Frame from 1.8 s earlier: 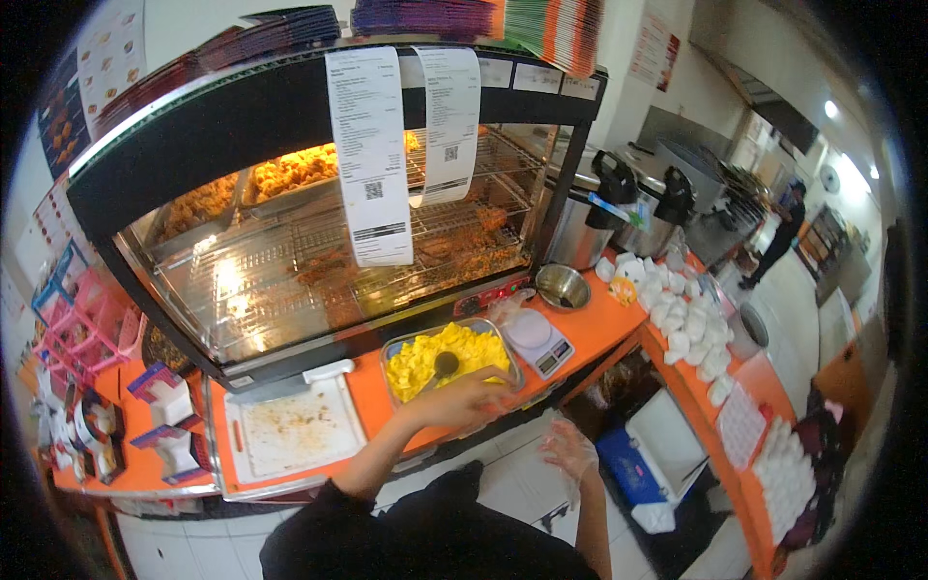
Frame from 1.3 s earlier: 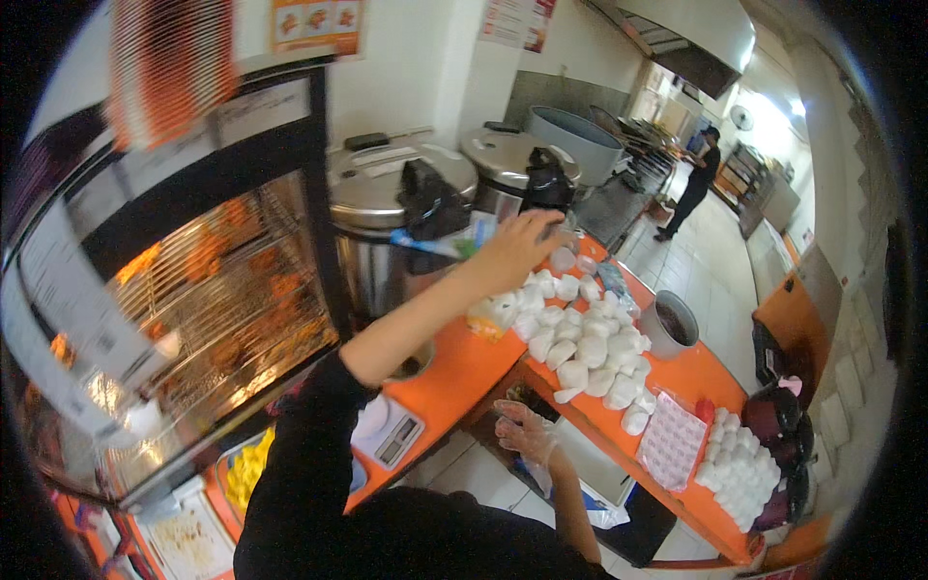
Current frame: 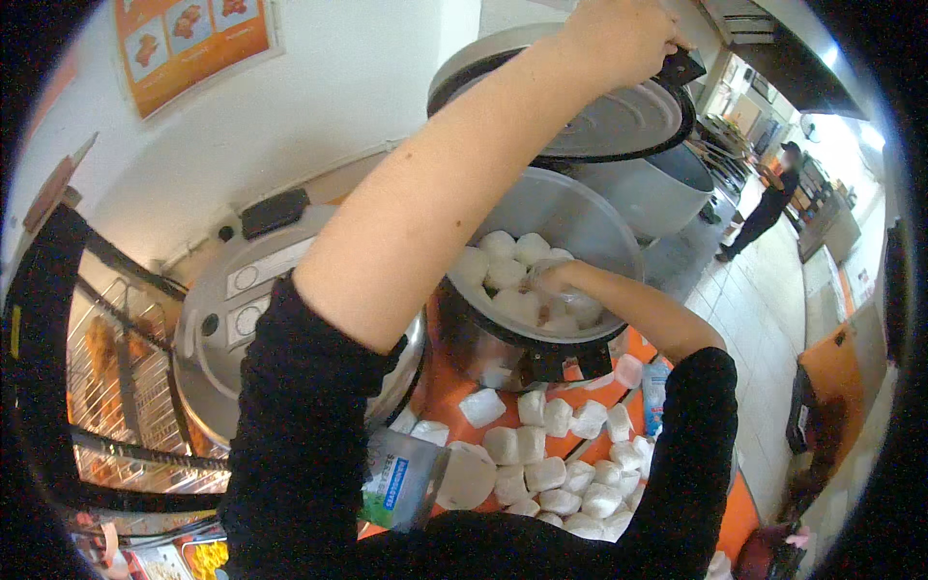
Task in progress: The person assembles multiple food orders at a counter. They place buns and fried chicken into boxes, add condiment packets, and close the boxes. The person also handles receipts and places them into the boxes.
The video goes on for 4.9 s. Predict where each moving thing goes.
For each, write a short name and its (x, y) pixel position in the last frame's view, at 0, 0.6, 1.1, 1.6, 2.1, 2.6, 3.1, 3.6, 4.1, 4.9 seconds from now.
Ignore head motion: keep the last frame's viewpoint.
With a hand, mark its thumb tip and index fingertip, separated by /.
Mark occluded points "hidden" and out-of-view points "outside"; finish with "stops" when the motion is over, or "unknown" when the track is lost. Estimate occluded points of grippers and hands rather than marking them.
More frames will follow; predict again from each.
rice cooker lid: (566, 99) (559, 99) (556, 136) (536, 239) hidden hidden hidden hidden hidden hidden
white wrapped bun: hidden (586, 306) (595, 289) outside outside hidden (138, 570) (135, 576) stops
white wrapped bun: hidden hidden (573, 293) (377, 578) outside hidden hidden hidden (112, 558) (111, 556)
purple takeaway box: outside outside outside outside outside outside outside outside (152, 576) (134, 579)
left hand: (674, 45)/(684, 43) (672, 51)/(679, 48) (680, 152)/(709, 146) (604, 416)/(617, 393) outside unknown
right hand: (542, 322)/(529, 294) (591, 330)/(573, 315) (605, 304)/(579, 262) (479, 514)/(493, 486) outside unknown

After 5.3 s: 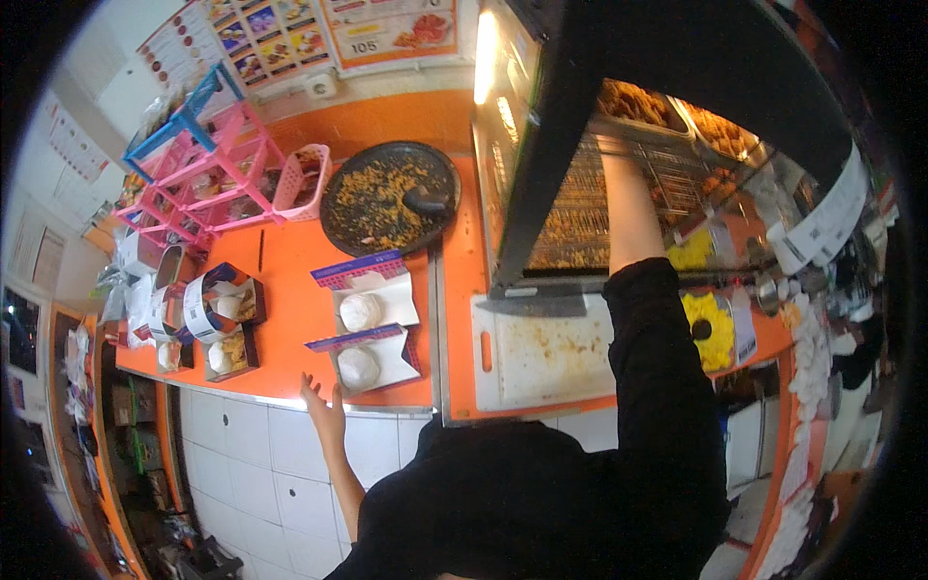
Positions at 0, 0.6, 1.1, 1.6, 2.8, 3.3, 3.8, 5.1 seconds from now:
fried chicken piece: hidden hidden hidden hidden hidden hidden (784, 229) (380, 358)
long paper receipt: (809, 222) (809, 222) (809, 222) (809, 222) (809, 222) (809, 222) (809, 222) (303, 506)
left hand: (336, 385)/(305, 371) (361, 361)/(360, 343) (373, 378)/(375, 367) (366, 356)/(368, 335) (431, 258)/(410, 234) (429, 307)/(389, 279) (692, 256)/(679, 223) (278, 503)/(252, 495)
right hand: (585, 120)/(587, 99) (616, 179)/(618, 151) (397, 304)/(405, 272) (514, 274)/(516, 266) (736, 233)/(734, 229) (715, 185)/(719, 174) (765, 218)/(762, 207) (389, 351)/(389, 331)

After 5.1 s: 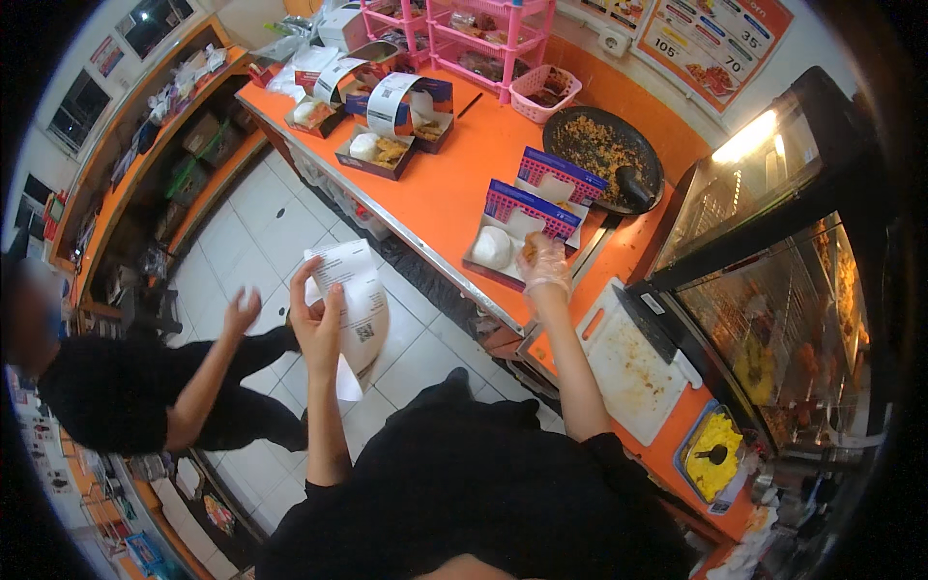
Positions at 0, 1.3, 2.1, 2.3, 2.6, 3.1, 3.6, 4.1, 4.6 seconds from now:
white wrapped bun: (492, 248) (492, 248) (492, 248) (492, 248) (492, 248) (436, 209) (436, 171) hidden hidden
purple takeaway box: (510, 242) (510, 242) (510, 242) (510, 242) (510, 242) (451, 217) (444, 181) stops
purple takeaway box: (558, 191) (554, 200) (570, 206) (570, 206) (566, 201) (502, 168) (499, 149) stops
fried chicken piece: (565, 216) (565, 216) (565, 216) (565, 216) (565, 216) (511, 179) (500, 161) hidden hidden
fried chicken piece: (531, 254) (542, 257) (542, 257) (542, 257) (542, 257) (469, 224) hidden hidden hidden
long paper receipt: (348, 312) (497, 243) (547, 202) (539, 209) (539, 209) (474, 165) (467, 129) stops
left hand: (339, 287)/(318, 260) (491, 264)/(451, 197) (556, 183)/(562, 146) (513, 177)/(508, 166) (500, 283)/(505, 307) (443, 246)/(425, 241) (477, 232)/(479, 231) (614, 351)/(615, 343) (639, 427)/(641, 418)
right hand: (524, 259)/(536, 246) (568, 219)/(566, 211) (584, 250)/(588, 236) (580, 237)/(583, 235) (569, 233)/(581, 239) (504, 212)/(514, 213) (559, 318)/(552, 313) unknown

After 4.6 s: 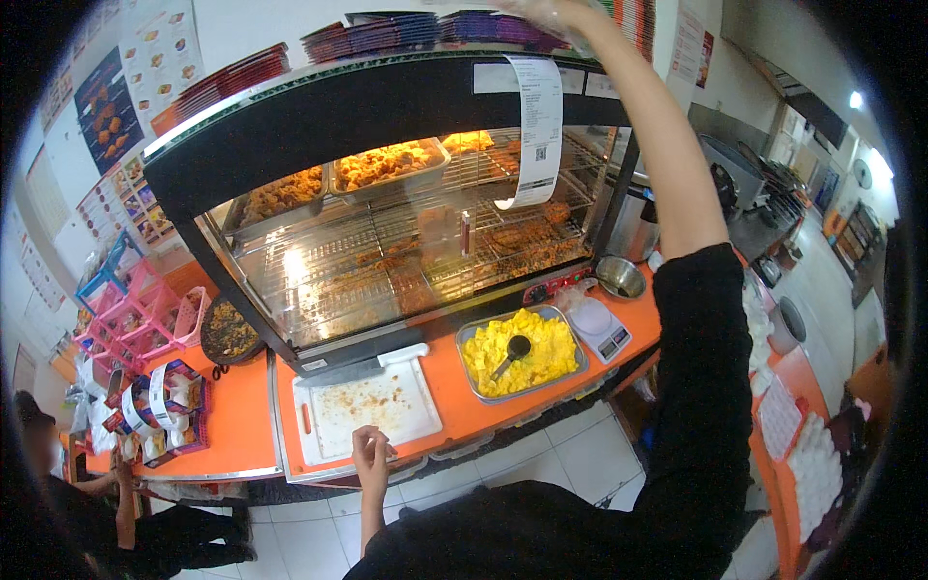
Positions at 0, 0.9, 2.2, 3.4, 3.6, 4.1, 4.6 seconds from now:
purple takeaway box: hidden (475, 120) (447, 429) (394, 368) (405, 382) stops
left hand: (383, 437)/(377, 432) (422, 401)/(412, 373) (437, 441)/(429, 420) (454, 377)/(449, 348) (605, 305)/(615, 285) (727, 213)/(736, 208) (718, 205)/(731, 208)
right hand: (498, 17)/(528, 15) (557, 188)/(590, 94) (516, 414)/(518, 378) (609, 378)/(605, 366) (634, 352)/(629, 340) (694, 337)/(686, 317) (739, 242)/(739, 237)

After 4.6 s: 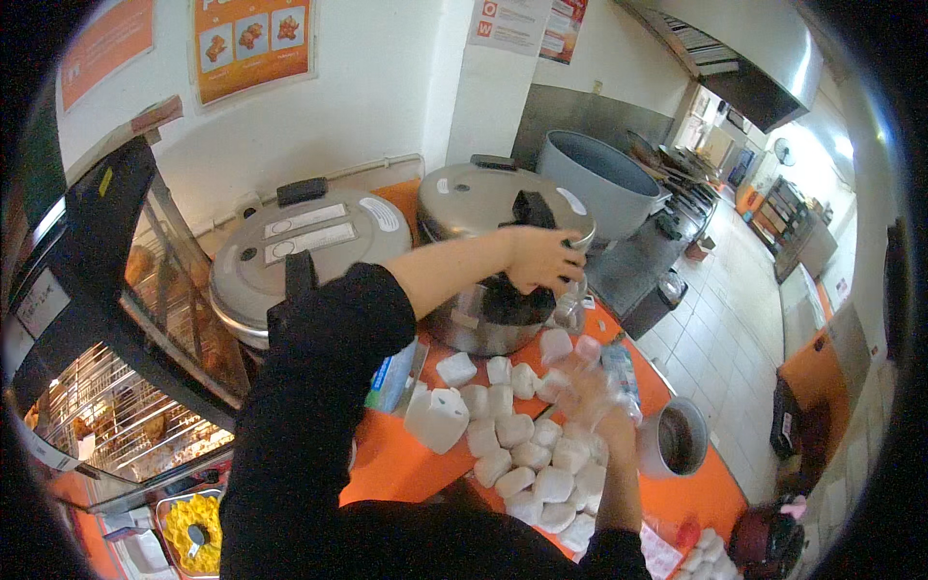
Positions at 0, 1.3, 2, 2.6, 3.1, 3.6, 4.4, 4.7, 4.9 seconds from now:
rice cooker lid: (503, 207) (476, 190) (243, 420) hidden hidden hidden hidden hidden hidden
white wrapped bun: hidden (559, 376) outside outside (138, 553) (136, 549) stops
purple takeaway box: (141, 548) (141, 548) (141, 548) (141, 548) (162, 543) (166, 548) (155, 531) stops
fried chicken piece: hidden hidden hidden (211, 363) (146, 520) (134, 556) stops
black serving scoop: (197, 536) (197, 536) (197, 536) (197, 536) (197, 536) (197, 536) (197, 538) (226, 507) (217, 504)
left hand: (530, 291)/(562, 292) (578, 251)/(607, 228) (228, 570)/(257, 531) outside (160, 543)/(145, 529) (150, 555)/(151, 552) (142, 552)/(146, 550) stops
right hand: (554, 387)/(558, 370) (588, 391)/(560, 321) (282, 579)/(230, 525) (234, 371)/(223, 354) (183, 523)/(165, 510) (149, 556)/(137, 543) (197, 529)/(206, 516) (248, 526)/(240, 497) (218, 502)/(235, 483)

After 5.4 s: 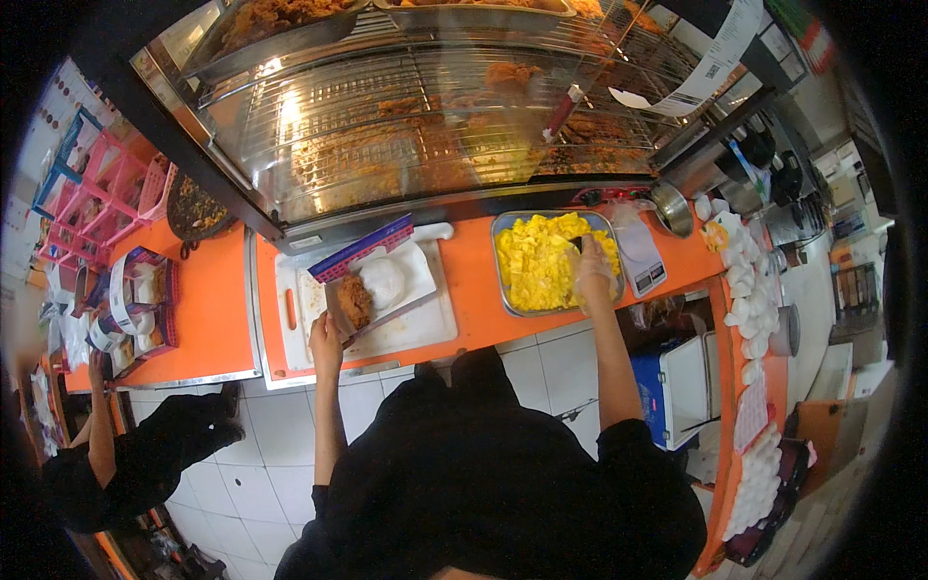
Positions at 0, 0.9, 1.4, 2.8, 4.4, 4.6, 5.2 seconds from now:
short paper receipt: (708, 70) (708, 70) (708, 70) (708, 70) (708, 70) (719, 45) (278, 247)
black serving scoop: (577, 245) (417, 261) (559, 239) (562, 255) stops
sliding glass door: (392, 113) (392, 113) (392, 113) (387, 106) (558, 94) stops
scrambled egg portion: (574, 249) (415, 269) (411, 277) stops
left hand: (328, 313)/(329, 310) (332, 311)/(332, 307) (331, 311)/(332, 307) (331, 309)/(330, 307) (656, 208)/(674, 154) (723, 53)/(718, 1) (271, 262)/(161, 184)
right hand: (565, 251)/(586, 236) (437, 276)/(418, 246) (552, 250)/(572, 221) (561, 148)/(577, 134) (576, 333)/(587, 310) (558, 330)/(569, 308) (431, 258)/(441, 234)

